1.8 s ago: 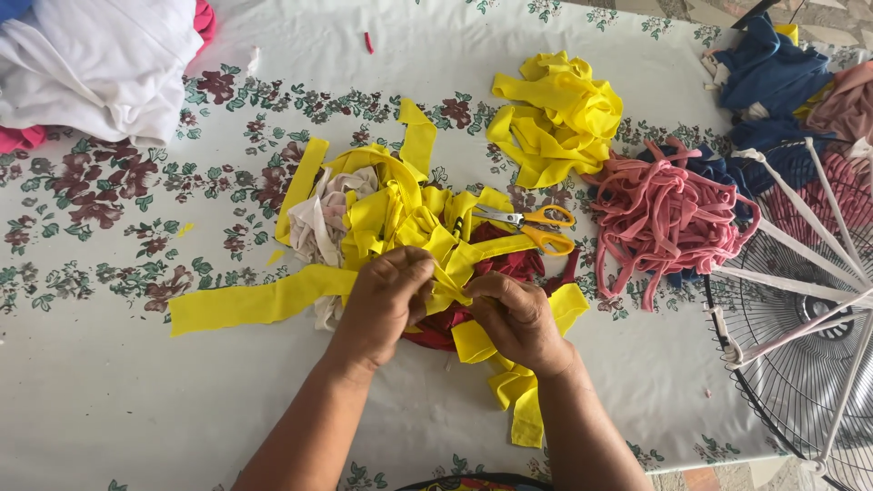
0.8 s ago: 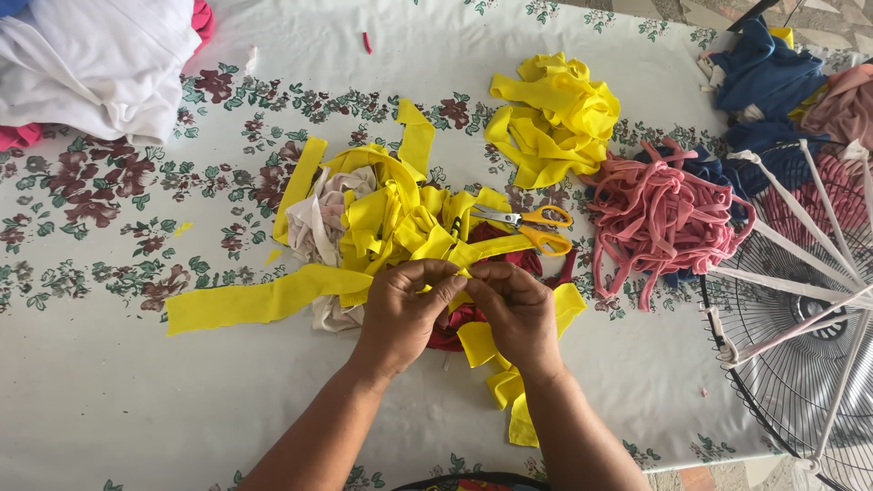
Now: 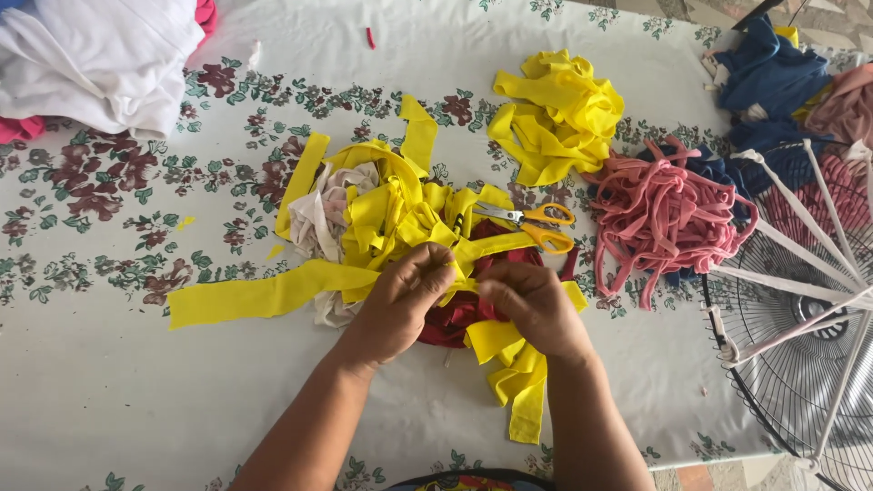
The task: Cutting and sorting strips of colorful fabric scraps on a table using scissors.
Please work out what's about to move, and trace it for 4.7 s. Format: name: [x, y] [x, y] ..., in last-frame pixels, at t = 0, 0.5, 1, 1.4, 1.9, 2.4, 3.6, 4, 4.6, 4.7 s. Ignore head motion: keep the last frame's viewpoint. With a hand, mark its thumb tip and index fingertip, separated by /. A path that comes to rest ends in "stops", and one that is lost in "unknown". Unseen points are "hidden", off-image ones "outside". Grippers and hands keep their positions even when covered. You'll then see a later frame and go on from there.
long yellow fabric strip: [465, 285] [478, 279] [451, 229] [418, 255] [455, 266] [405, 261] [434, 254] [434, 272] [437, 288] [447, 289]
left hand: [449, 271]/[458, 277] [450, 272]/[455, 279] [315, 222]/[312, 231] [347, 230]/[365, 237] [357, 226]/[358, 215] [380, 235]/[381, 225] [424, 254]/[422, 246] [416, 253]/[417, 246] [404, 252]/[405, 242] [414, 256]/[414, 246]
right hand: [484, 286]/[477, 284] [514, 270]/[512, 300] [584, 227]/[588, 256] [490, 272]/[501, 294] [549, 251]/[553, 281] [504, 271]/[512, 275] [565, 238]/[563, 266] [451, 302]/[455, 255] [471, 290]/[457, 310] [488, 272]/[471, 293]

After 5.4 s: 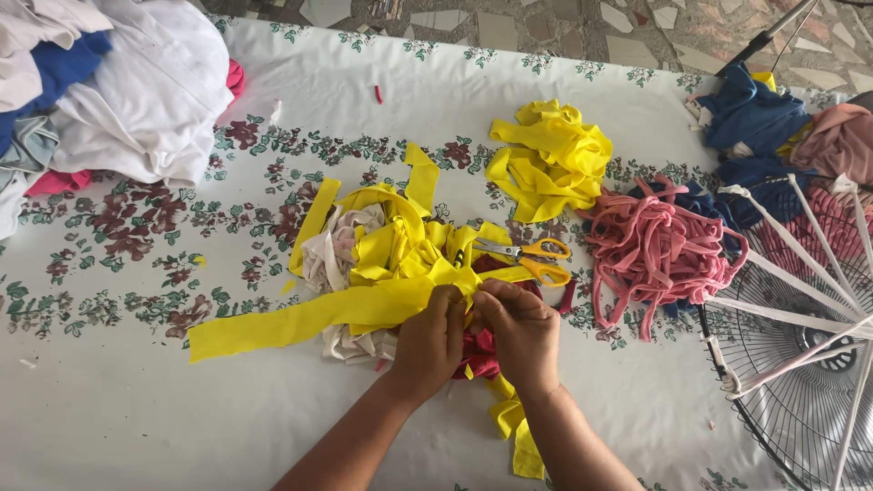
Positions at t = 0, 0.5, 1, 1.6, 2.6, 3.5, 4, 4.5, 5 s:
long yellow fabric strip: [461, 284] [463, 284] [462, 286] [465, 292] [452, 289] [461, 296] [459, 286] [465, 294] [466, 307]
left hand: [459, 302]/[461, 297] [463, 299]/[463, 301] [451, 285]/[453, 289] [450, 290]/[457, 290] [454, 299]/[462, 297] [456, 302]/[462, 299] [458, 320]/[466, 297] [458, 304]/[460, 298] [463, 305]/[468, 303]
right hand: [479, 293]/[483, 291] [483, 291]/[480, 282] [483, 296]/[480, 289] [484, 305]/[486, 298] [464, 310]/[459, 296] [469, 312]/[470, 297] [471, 313]/[471, 301] [475, 305]/[468, 294] [475, 312]/[467, 306]

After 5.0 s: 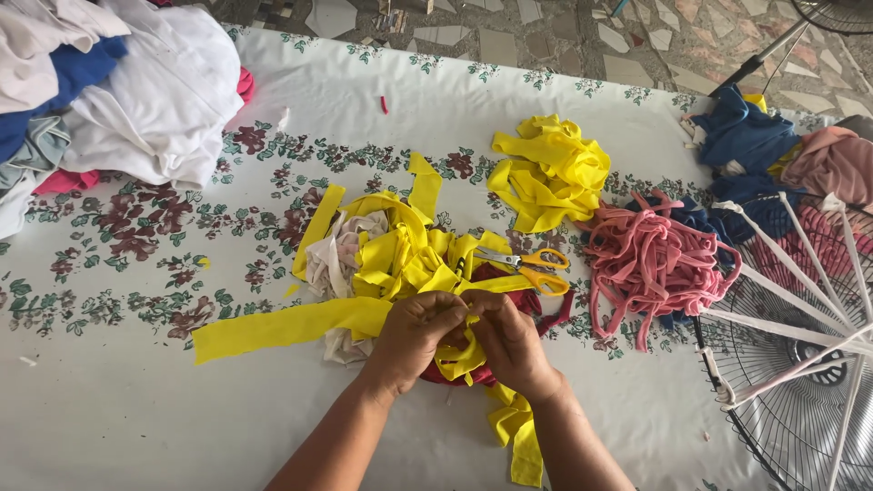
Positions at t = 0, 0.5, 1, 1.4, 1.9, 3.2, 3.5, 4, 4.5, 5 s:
long yellow fabric strip: [468, 314] [482, 282] [494, 285] [477, 241] [514, 280] [506, 310] [493, 295] [488, 323] [477, 287] [488, 287]
left hand: [464, 311]/[469, 310] [443, 228]/[456, 234] [460, 259]/[461, 260] [372, 220]/[375, 224] [499, 259]/[508, 257] [496, 285]/[496, 295] [494, 280]/[492, 279] [489, 288]/[487, 280] [464, 276]/[474, 279] [465, 276]/[467, 285]
right hand: [476, 318]/[469, 312] [514, 294]/[508, 287] [544, 277]/[543, 269] [584, 262]/[587, 259] [543, 279]/[537, 272] [522, 293]/[516, 284] [515, 291]/[508, 278] [501, 284]/[496, 288] [496, 290]/[488, 296] [517, 298]/[513, 299]

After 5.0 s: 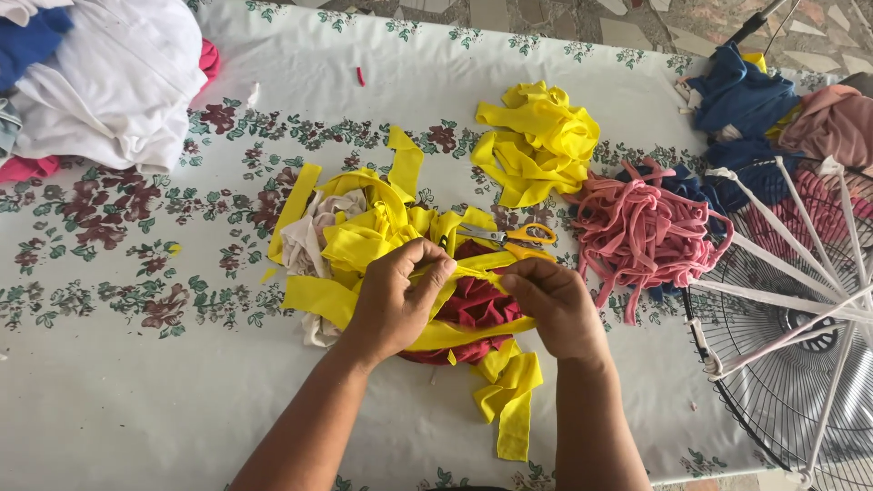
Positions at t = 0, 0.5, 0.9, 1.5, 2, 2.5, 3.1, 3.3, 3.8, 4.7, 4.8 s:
long yellow fabric strip: [473, 273] [487, 292] [491, 290] [487, 299] [476, 344] [459, 334] [453, 284] [482, 260] [464, 191] [470, 192] [457, 209]
left hand: [447, 262]/[451, 271] [475, 285]/[485, 263] [469, 275]/[477, 271] [470, 303]/[473, 292] [479, 286]/[473, 279] [452, 276]/[460, 269] [437, 260]/[446, 219] [465, 265]/[462, 268] [327, 165]/[335, 174] [394, 160]/[413, 187] [444, 185]/[460, 205]
right hand: [505, 283]/[501, 284] [504, 287]/[499, 289] [510, 268]/[500, 287] [500, 295]/[499, 281] [476, 302]/[468, 277] [457, 291]/[458, 289] [493, 265]/[494, 291] [494, 249]/[495, 284] [614, 185]/[604, 200] [535, 185]/[537, 157] [468, 212]/[469, 168]

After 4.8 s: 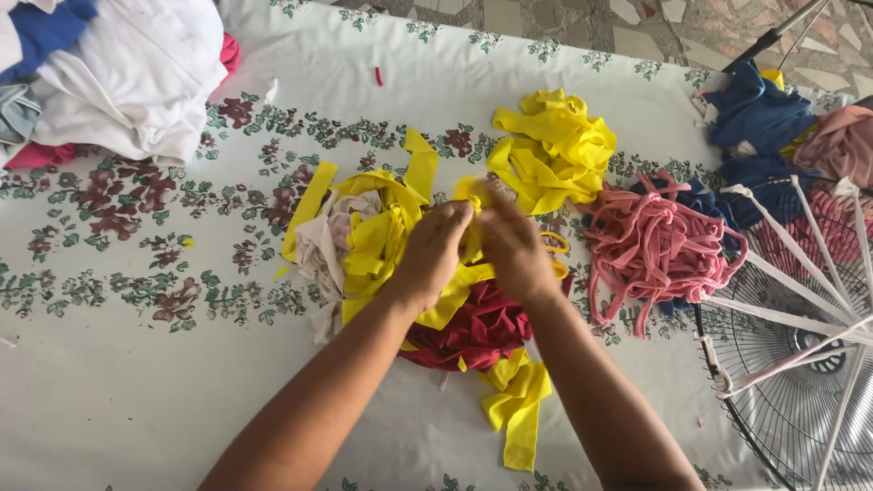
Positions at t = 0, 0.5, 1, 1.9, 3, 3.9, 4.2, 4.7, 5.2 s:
long yellow fabric strip: [472, 218] [561, 141] [561, 141] hidden hidden hidden hidden hidden hidden
yellow fabric strip: [461, 281] [474, 284] [468, 279] [471, 255] [521, 265] [456, 290] [458, 280] [452, 278] [445, 288]
left hand: [465, 197]/[477, 216] [452, 295]/[454, 263] [432, 290]/[437, 282] [474, 305]/[481, 278] [466, 281]/[477, 267] [446, 298]/[447, 282] [447, 284]/[456, 302] [444, 278]/[449, 273] [433, 270]/[441, 252]
right hand: [483, 222]/[486, 179] [599, 159]/[622, 125] [511, 271]/[507, 256] [496, 249]/[482, 230] [615, 269]/[627, 230] [453, 301]/[467, 260] [469, 280]/[468, 272] [457, 288]/[458, 281] [452, 287]/[447, 278]

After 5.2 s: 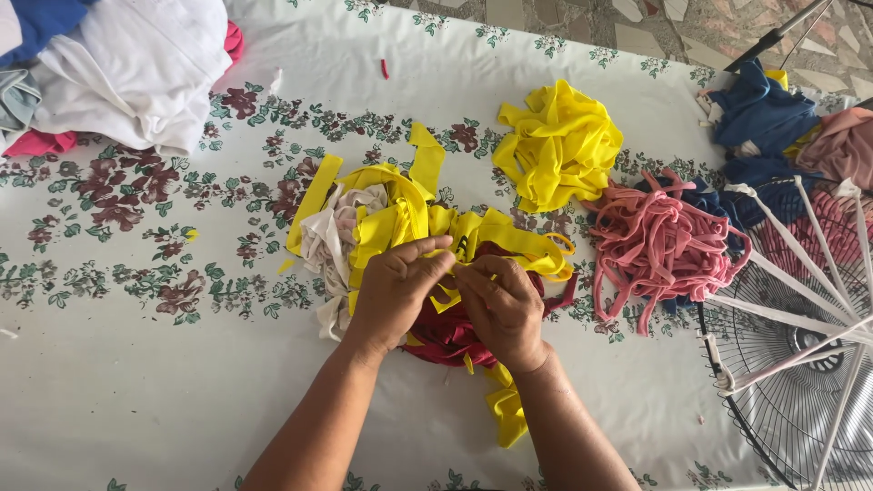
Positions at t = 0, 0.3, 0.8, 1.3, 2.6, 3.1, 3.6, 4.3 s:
yellow fabric strip: [454, 277] [460, 272] [462, 281] [479, 266] [486, 266] [486, 268] [481, 259] [475, 260]
left hand: [441, 259]/[449, 241] [450, 278]/[453, 217] [467, 303]/[472, 239] [476, 285]/[470, 274] [484, 294]/[476, 275] [489, 297]/[480, 278] [472, 281]/[458, 250] [463, 272]/[445, 240]
right hand: [460, 276]/[456, 267] [466, 279]/[461, 266] [474, 282]/[473, 281] [493, 279]/[490, 271] [496, 288]/[513, 244] [496, 287]/[515, 239] [482, 290]/[516, 246] [475, 284]/[502, 263]

